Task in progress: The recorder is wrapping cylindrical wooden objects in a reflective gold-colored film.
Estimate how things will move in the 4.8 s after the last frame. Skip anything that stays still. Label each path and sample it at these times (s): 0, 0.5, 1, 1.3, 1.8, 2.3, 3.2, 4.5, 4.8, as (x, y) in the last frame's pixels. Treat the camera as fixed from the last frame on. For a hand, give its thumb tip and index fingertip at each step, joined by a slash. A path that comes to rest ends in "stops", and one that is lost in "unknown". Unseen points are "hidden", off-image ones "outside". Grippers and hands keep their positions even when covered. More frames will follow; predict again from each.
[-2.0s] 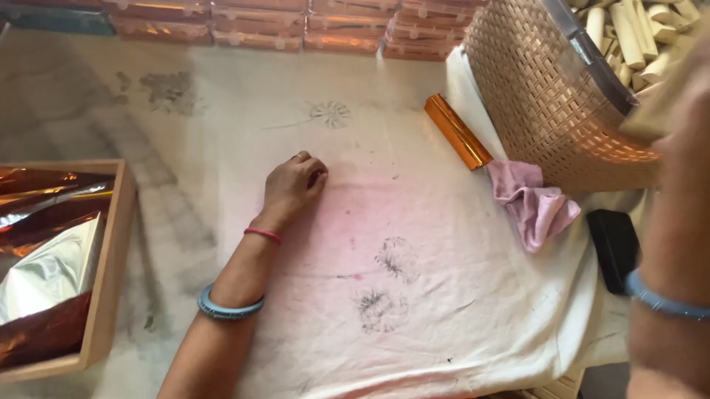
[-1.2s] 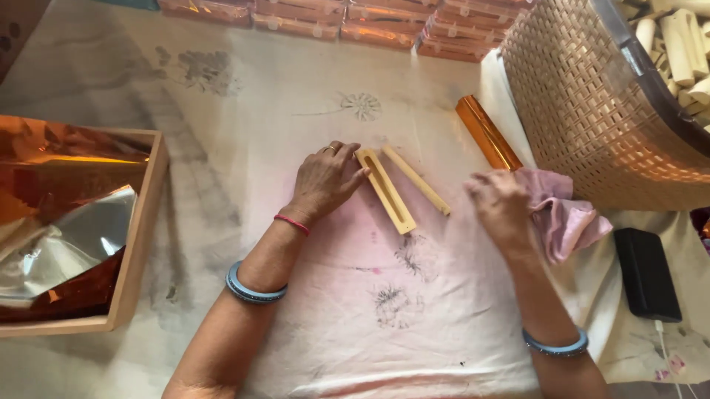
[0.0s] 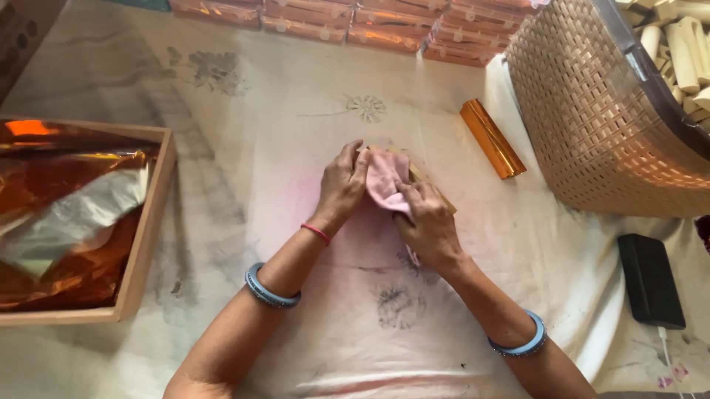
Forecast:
slotted wooden holder: (367, 155) (391, 196) (387, 194) (391, 201) (390, 199) (369, 179) stops
pink cloth: (389, 183) (434, 180) (409, 184) (427, 169) (432, 170) (429, 193) (425, 196) (430, 193) (430, 193)
left hand: (366, 152)/(361, 143) (395, 179)/(405, 172) (393, 175)/(410, 179) (397, 178)/(410, 188) (396, 180)/(404, 197) (365, 156)/(378, 170) (370, 157)/(385, 165) (374, 159)/(387, 169) (368, 155)/(380, 161)
right hand: (395, 215)/(399, 182) (424, 192)/(428, 173) (407, 206)/(404, 191) (420, 202)/(419, 192) (417, 194)/(418, 184) (449, 178)/(439, 167) (451, 187)/(449, 171) (440, 169)/(448, 149) (436, 176)/(440, 167)

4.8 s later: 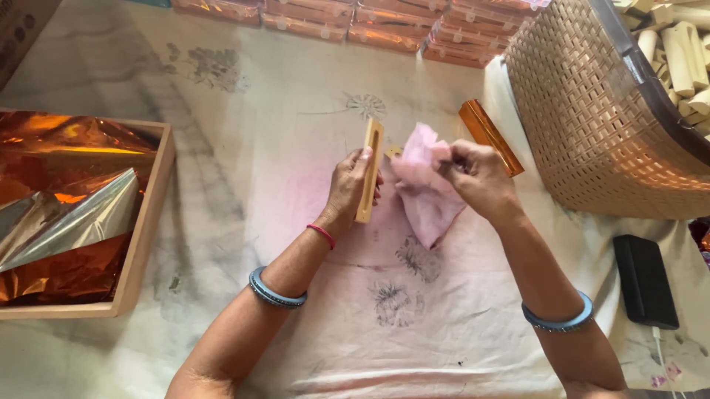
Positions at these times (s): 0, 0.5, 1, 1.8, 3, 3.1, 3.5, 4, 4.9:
slotted wooden holder: (369, 171) (349, 161) (355, 161) (359, 162) (374, 179) (370, 184) (372, 189) (365, 181) (365, 181)
pink cloth: (427, 186) (451, 189) (424, 230) (437, 224) (397, 173) (385, 201) (397, 155) (380, 183) (388, 182)
left hand: (365, 148)/(377, 155) (344, 139)/(358, 144) (350, 138)/(361, 146) (359, 142)/(368, 149) (376, 154)/(391, 164) (382, 158)/(392, 170) (381, 158)/(393, 164) (375, 155)/(389, 150) (375, 155)/(385, 144)
right hand: (434, 169)/(438, 161) (502, 174)/(505, 176) (460, 242)/(450, 227) (458, 229)/(465, 219) (392, 188)/(389, 171) (377, 208)/(373, 199) (392, 175)/(389, 172) (383, 198)/(372, 190) (388, 193)/(384, 153)

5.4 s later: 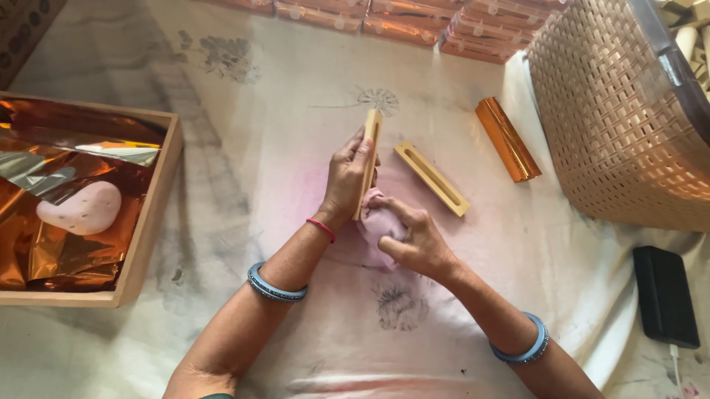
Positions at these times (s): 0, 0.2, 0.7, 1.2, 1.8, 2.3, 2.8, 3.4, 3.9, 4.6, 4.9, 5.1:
slotted wooden holder: (367, 164) (358, 152) (384, 175) (390, 188) (367, 160) (403, 211) (407, 182) (401, 191) (388, 159) (402, 200) stops
pink cloth: (383, 227) (375, 212) (391, 194) (412, 183) (374, 230) (425, 170) (401, 181) (421, 166) (380, 219) (415, 188) (444, 172) (438, 173)
left hand: (366, 140)/(369, 122) (349, 128)/(364, 134) (380, 146)/(395, 159) (395, 158)/(414, 163) (356, 139)/(373, 141) (404, 162)/(425, 195) (386, 155)/(419, 173) (406, 165)/(421, 174) (377, 149)/(395, 166) (398, 163)/(428, 166) (424, 191)/(425, 199) (419, 184)/(422, 202)
right hand: (387, 240)/(373, 200) (372, 238)/(364, 213) (388, 203)/(384, 186) (399, 192)/(406, 173) (369, 245)/(366, 231) (419, 175)/(429, 158) (397, 189)/(402, 172) (423, 174)/(430, 155) (378, 225)/(380, 205) (400, 194)/(411, 177) (440, 167)/(453, 157) (436, 169)/(449, 157)

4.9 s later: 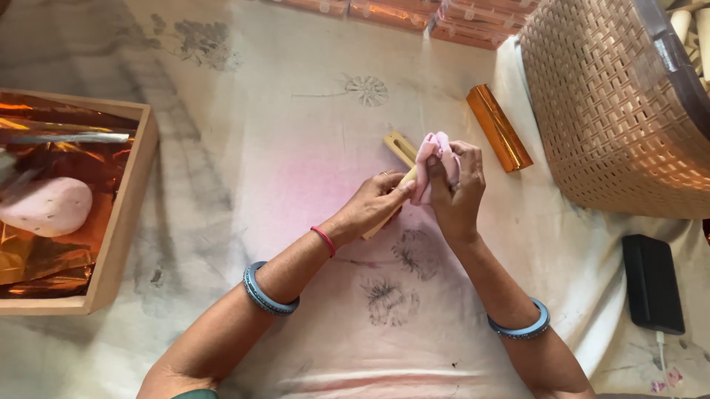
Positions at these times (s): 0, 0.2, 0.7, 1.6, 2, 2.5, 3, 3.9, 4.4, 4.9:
slotted wooden holder: (399, 191) (397, 193) (397, 196) (368, 151) (371, 156) (357, 157) (392, 207) (387, 203) (342, 154) (381, 183)
pink cloth: (435, 163) (429, 164) (427, 163) (363, 211) (355, 218) (391, 191) (418, 167) (412, 172) (348, 233) (413, 173)
left hand: (415, 182)/(415, 190) (409, 175)/(412, 194) (405, 170)/(413, 186) (358, 138)/(373, 152) (363, 142)/(376, 157) (349, 135)/(374, 135) (401, 174)/(405, 212) (397, 170)/(406, 152) (332, 126)/(355, 137) (383, 158)/(392, 162)
right hand: (431, 157)/(444, 147) (427, 159)/(441, 147) (425, 161)/(439, 147) (357, 224)/(365, 204) (362, 230)/(358, 211) (376, 205)/(387, 191) (410, 169)/(425, 158) (413, 172)/(417, 169) (355, 236)/(354, 213) (406, 176)/(415, 161)

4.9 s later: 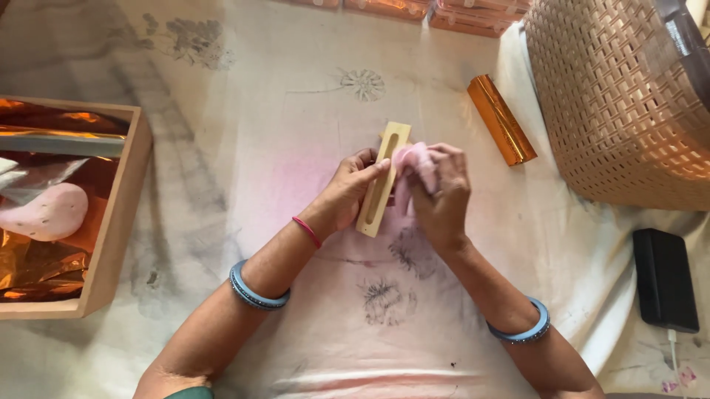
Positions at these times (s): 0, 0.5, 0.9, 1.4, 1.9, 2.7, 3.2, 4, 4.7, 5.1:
slotted wooden holder: (383, 180) (383, 182) (377, 184) (371, 187) (371, 189) (372, 192) (370, 193) (377, 198) (342, 163) (326, 157)
slotted wooden holder: (422, 162) (422, 162) (422, 162) (422, 162) (422, 162) (422, 162) (422, 162) (422, 162) (422, 162) (408, 155)
pink cloth: (414, 168) (418, 163) (405, 171) (400, 180) (384, 207) (385, 201) (383, 206) (403, 185) (402, 176) (430, 168)
left hand: (384, 154)/(393, 158) (388, 162)/(400, 154) (388, 159)/(399, 147) (391, 157)/(405, 151) (386, 153)/(403, 161) (393, 155)/(405, 169) (393, 156)/(407, 169) (396, 161)/(410, 173) (338, 124)/(350, 119) (376, 151)/(376, 120)
right hand: (407, 172)/(416, 156) (414, 166)/(416, 150) (407, 179)/(406, 154) (399, 188)/(389, 167) (382, 220)/(368, 217) (383, 202)/(379, 192) (382, 202)/(379, 192) (403, 184)/(403, 172) (390, 188)/(399, 182) (415, 173)/(433, 144)

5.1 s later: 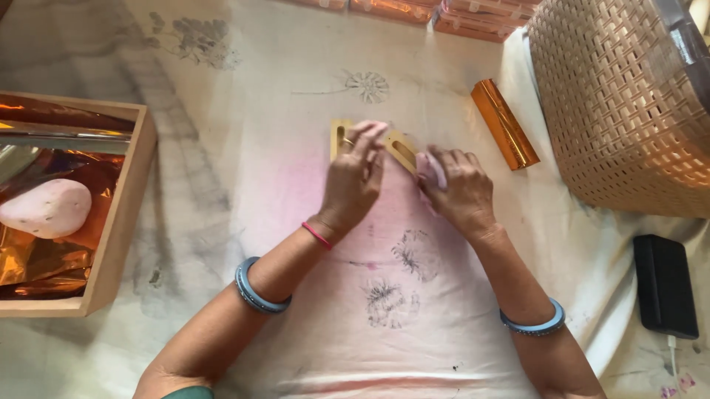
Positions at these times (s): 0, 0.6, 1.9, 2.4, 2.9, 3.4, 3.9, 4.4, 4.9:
slotted wooden holder: (410, 158) (412, 175) (411, 173) (402, 174) stops
pink cloth: (432, 172) (444, 182) (403, 189) (422, 190) (416, 195) (406, 196) (442, 195) (421, 197) (417, 199)
left hand: (379, 154)/(380, 124) (397, 190)/(400, 156) (385, 192)/(397, 167) (386, 187)/(399, 165) (392, 190)/(400, 168) (390, 189)/(398, 167) stops
right hand: (417, 177)/(435, 148) (433, 175)/(436, 157) (402, 194)/(396, 178) (418, 183)/(418, 180) (416, 182)/(418, 183) (407, 191)/(405, 186) (439, 171)/(444, 172) (423, 180)/(420, 174) (418, 180)/(419, 176)

